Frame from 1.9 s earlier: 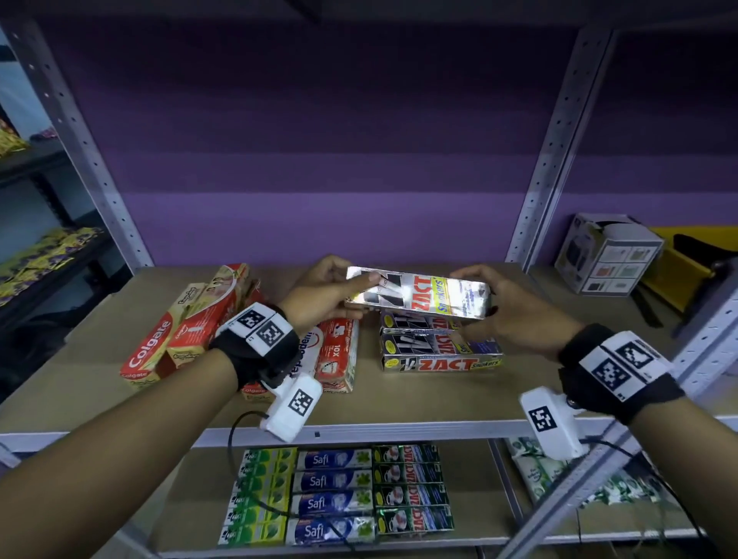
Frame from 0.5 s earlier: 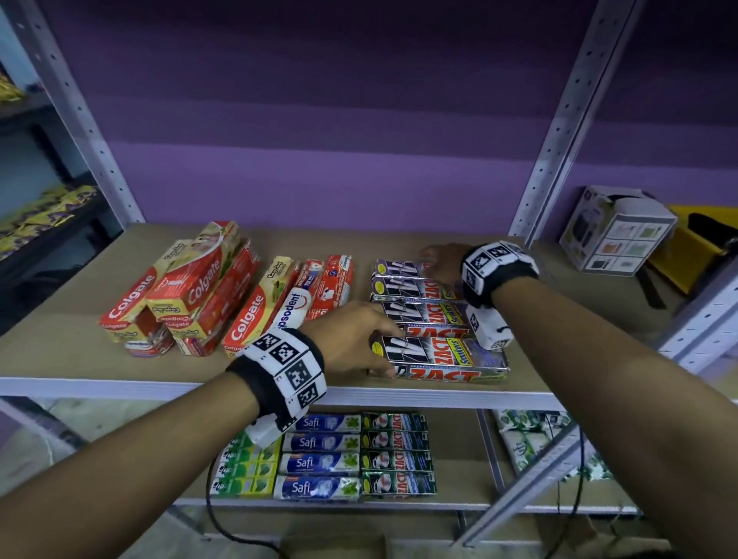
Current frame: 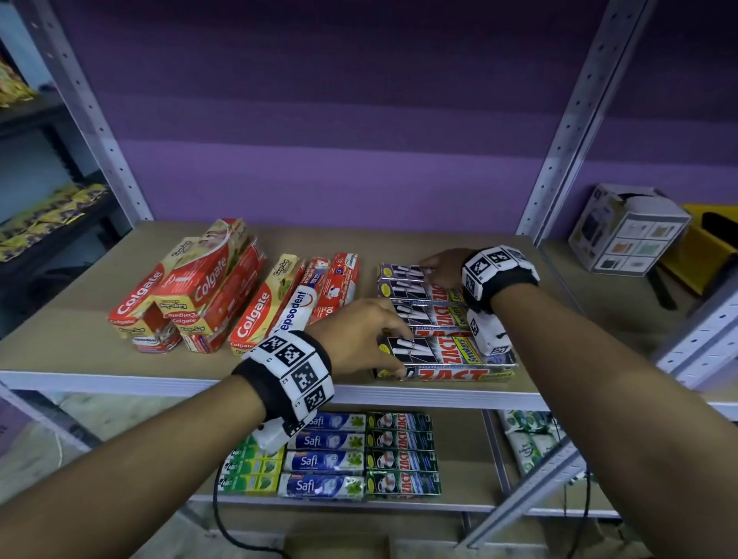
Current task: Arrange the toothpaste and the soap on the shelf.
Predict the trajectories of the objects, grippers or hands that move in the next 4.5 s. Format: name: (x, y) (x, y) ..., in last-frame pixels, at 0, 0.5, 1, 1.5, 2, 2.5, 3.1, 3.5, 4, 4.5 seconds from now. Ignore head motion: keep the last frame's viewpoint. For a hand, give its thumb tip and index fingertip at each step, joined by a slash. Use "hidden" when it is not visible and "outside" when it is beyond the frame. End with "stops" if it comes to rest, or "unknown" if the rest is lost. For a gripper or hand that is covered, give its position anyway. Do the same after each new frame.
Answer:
Zact toothpaste box: (447, 354) (450, 360) (429, 362) stops
red and cream Colgate box: (266, 302) (266, 302) (286, 267) (278, 274) (259, 266) (156, 233) (159, 264) (156, 263) stops
white and red Pepsodent pack: (336, 288) (336, 288) (336, 288) (336, 288) (336, 288) (336, 288) (336, 288) (336, 288) (336, 288) (321, 302)
left hand: (408, 370)/(413, 337) (413, 373)/(420, 341) (293, 285)/(299, 281) (281, 302)/(273, 284) (271, 260)/(263, 232) (187, 222)/(179, 200) (178, 248)/(174, 241) (219, 241)/(220, 231) (306, 316)/(307, 290) (292, 326)/(294, 287)
right hand: (421, 281)/(419, 262) (425, 285)/(420, 269) (400, 281)/(391, 276) (352, 286)/(336, 284) (331, 282)/(317, 272) (299, 282)/(286, 275) (296, 289)/(284, 287) (318, 276)/(304, 281) (367, 289)/(357, 286) (340, 312)/(320, 292)

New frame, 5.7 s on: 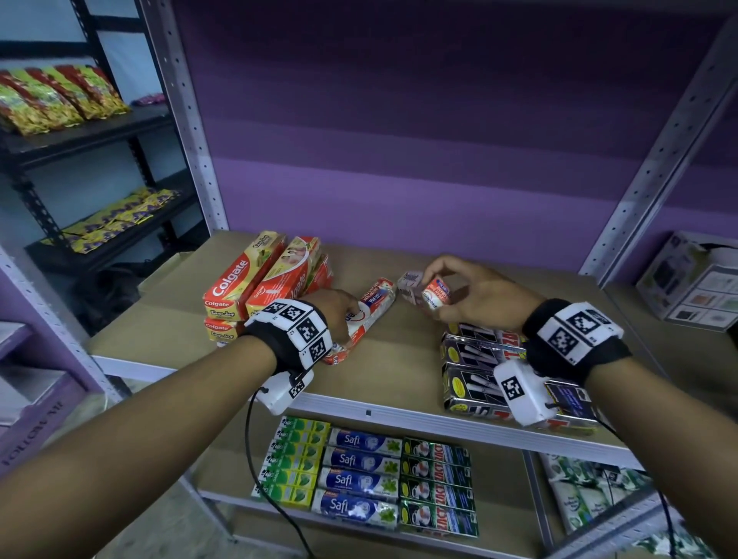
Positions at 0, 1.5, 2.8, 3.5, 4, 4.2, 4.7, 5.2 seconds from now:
red and cream Colgate box: (243, 273) (243, 273) (243, 273) (238, 273) (234, 273) (231, 270) (193, 263) (147, 290)
red and cream Colgate box: (285, 275) (285, 275) (285, 275) (285, 275) (265, 274) (260, 274) (246, 276) (194, 270)
white and red Pepsodent pack: (362, 318) (403, 311) (395, 308) (304, 296) stops
white and red Pepsodent pack: (424, 289) (460, 273) (391, 285) (366, 287) stops
left hand: (345, 338)/(358, 305) (364, 309)/(384, 299) (365, 303)/(369, 286) (311, 249)/(314, 250) (254, 265)/(251, 254) (259, 270)/(253, 257) (234, 271)/(229, 250) (193, 301)/(191, 277)
right hand: (439, 319)/(424, 287) (493, 267)/(492, 257) (406, 325)/(396, 295) (381, 292)/(376, 275) (295, 264)/(290, 252) (287, 260)/(275, 248) (257, 270)/(266, 260) (245, 258)/(253, 248)

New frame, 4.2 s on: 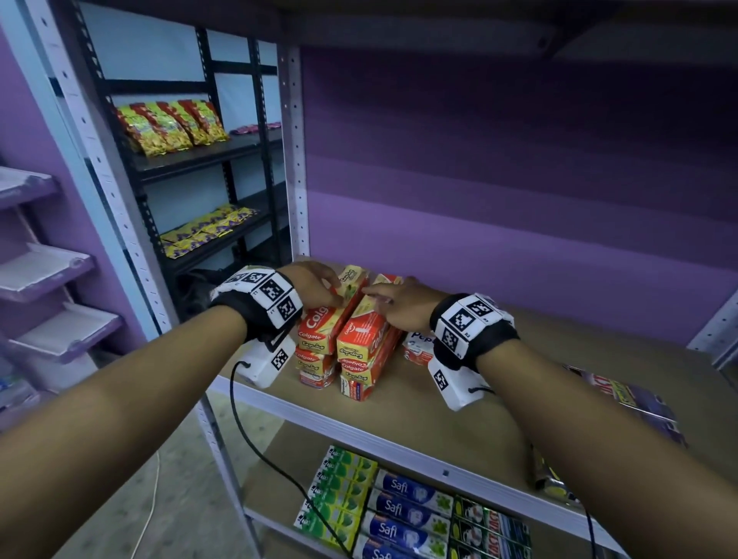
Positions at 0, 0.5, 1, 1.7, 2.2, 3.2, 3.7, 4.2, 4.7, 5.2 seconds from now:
red and cream Colgate box: (332, 307) (310, 299) (270, 321) (259, 320) (259, 320) (234, 347) stops
red and cream Colgate box: (317, 361) (317, 361) (317, 361) hidden hidden (312, 326) (289, 304) (261, 296) (253, 291) (264, 303)
red and cream Colgate box: (369, 319) (362, 322) (340, 318) (269, 324) (271, 336) hidden hidden (284, 347) stops
red and cream Colgate box: (370, 354) (370, 354) (370, 354) (370, 354) (370, 354) (371, 337) (363, 344) (341, 331) (266, 319) (289, 309)
white and red Pepsodent pack: (357, 386) (357, 386) (357, 386) (357, 386) (357, 386) (357, 386) (357, 386) (357, 386) (357, 386) (366, 363)
left hand: (349, 306)/(341, 290) (326, 303)/(321, 281) (280, 325)/(279, 301) (259, 318)/(265, 312) (264, 320)/(269, 310) (347, 331)/(332, 308) (316, 313)/(314, 282) (284, 309)/(282, 285) (268, 299)/(277, 294) (313, 316)/(317, 311)
right hand: (377, 298)/(364, 285) (348, 306)/(353, 295) (338, 293)/(346, 283) (279, 311)/(296, 297) (290, 316)/(300, 305) (388, 309)/(380, 291) (355, 315)/(360, 311) (338, 305)/(343, 301) (283, 305)/(285, 293) (372, 323)/(352, 326)

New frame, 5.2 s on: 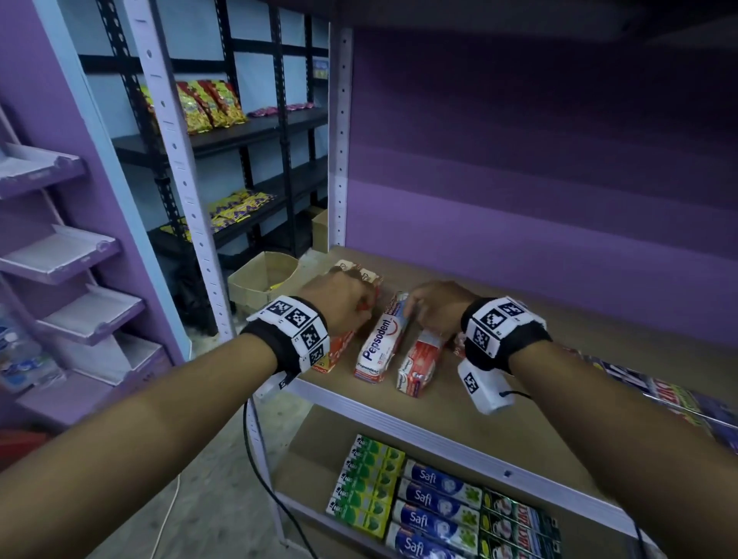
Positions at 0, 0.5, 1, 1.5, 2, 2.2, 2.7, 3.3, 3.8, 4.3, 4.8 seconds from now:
white, red and blue Pepsodent pack: (383, 337) (386, 337) (389, 335) (390, 334) (407, 317) (426, 331) (502, 413) (515, 426) stops
white and red Pepsodent pack: (421, 360) (426, 359) (441, 387) (449, 399) (474, 340) (532, 292) (584, 306) (523, 377) (525, 401) (516, 395) (516, 395)
left hand: (369, 311)/(371, 306) (390, 341)/(393, 329) (398, 347)/(389, 322) (396, 347)/(390, 318) (387, 327)/(402, 299) (405, 337)/(433, 313) (463, 393)/(513, 388) (474, 427)/(497, 401) (469, 423)/(493, 403) (475, 425)/(491, 405) (491, 427)/(496, 410)
right hand: (428, 320)/(408, 322) (441, 349)/(416, 347) (458, 397)/(441, 382) (452, 390)/(430, 384) (475, 341)/(477, 323) (523, 307)/(524, 280) (574, 307)/(576, 295) (512, 380)/(511, 357) (512, 397)/(499, 381) (529, 341)/(512, 334) (517, 356)/(498, 332)

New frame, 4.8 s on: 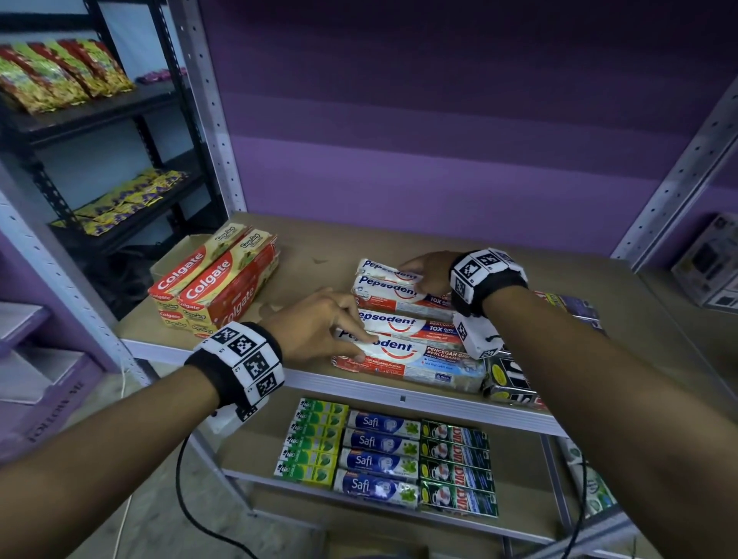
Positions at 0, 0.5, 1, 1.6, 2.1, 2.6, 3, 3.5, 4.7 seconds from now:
red and cream Colgate box: (195, 263) (195, 263) (195, 263) (183, 257) (199, 247) (190, 259) stops
red and cream Colgate box: (234, 301) (234, 301) (234, 301) (234, 301) (234, 301) (254, 265) (255, 265) (281, 278) (295, 244)
red and cream Colgate box: (225, 269) (225, 269) (225, 269) (205, 277) (260, 258) (337, 238) (338, 244) (339, 236) (398, 219)
left hand: (369, 357)/(379, 342) (368, 359)/(381, 341) (255, 290)/(264, 286) (184, 284)/(191, 271) (214, 275)/(214, 271) (262, 292)/(248, 260) (251, 290)/(254, 268) (287, 278)/(279, 245) (308, 216)/(286, 213)
right hand: (411, 291)/(397, 272) (410, 301)/(393, 281) (356, 263)/(333, 257) (247, 266)/(228, 246) (301, 257)/(281, 234) (366, 255)/(360, 225) (368, 260)/(362, 235) (365, 259)/(364, 230) (396, 240)/(406, 218)

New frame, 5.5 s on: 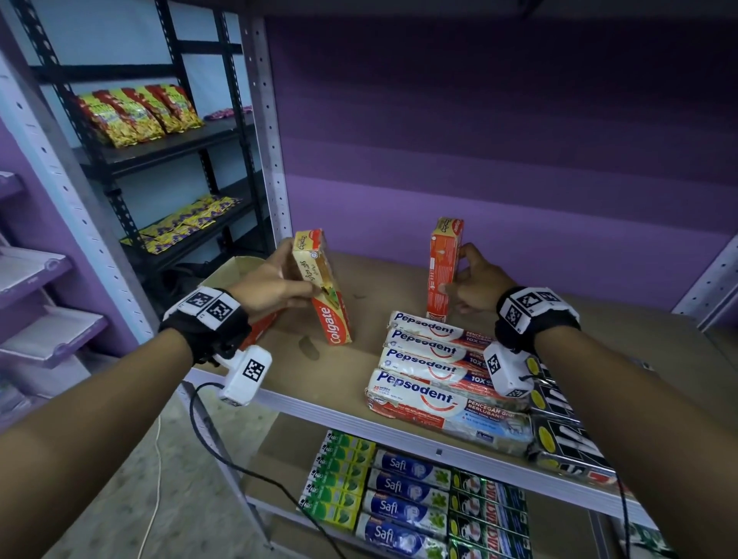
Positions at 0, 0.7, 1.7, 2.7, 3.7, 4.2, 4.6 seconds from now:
red and cream Colgate box: (258, 325) (258, 325) (258, 325) (258, 325) (258, 325) (193, 272) (191, 270)
red and cream Colgate box: (322, 288) (333, 327) (335, 339) (349, 318) (350, 321) (333, 315) (333, 315)
red and cream Colgate box: (443, 269) (444, 269) (444, 270) (444, 271) (394, 263) (349, 267) (329, 286)
left hand: (317, 294)/(318, 250) (353, 295)/(362, 280) (336, 339)/(348, 317) (326, 340)/(355, 310) (338, 314)/(347, 295) (266, 284)/(266, 265) (256, 295)/(252, 284)
right hand: (437, 287)/(447, 260) (438, 289)/(448, 260) (437, 291)/(446, 260) (439, 291)/(448, 260) (396, 279)/(399, 253) (351, 277)/(363, 268) (353, 305)/(354, 286)

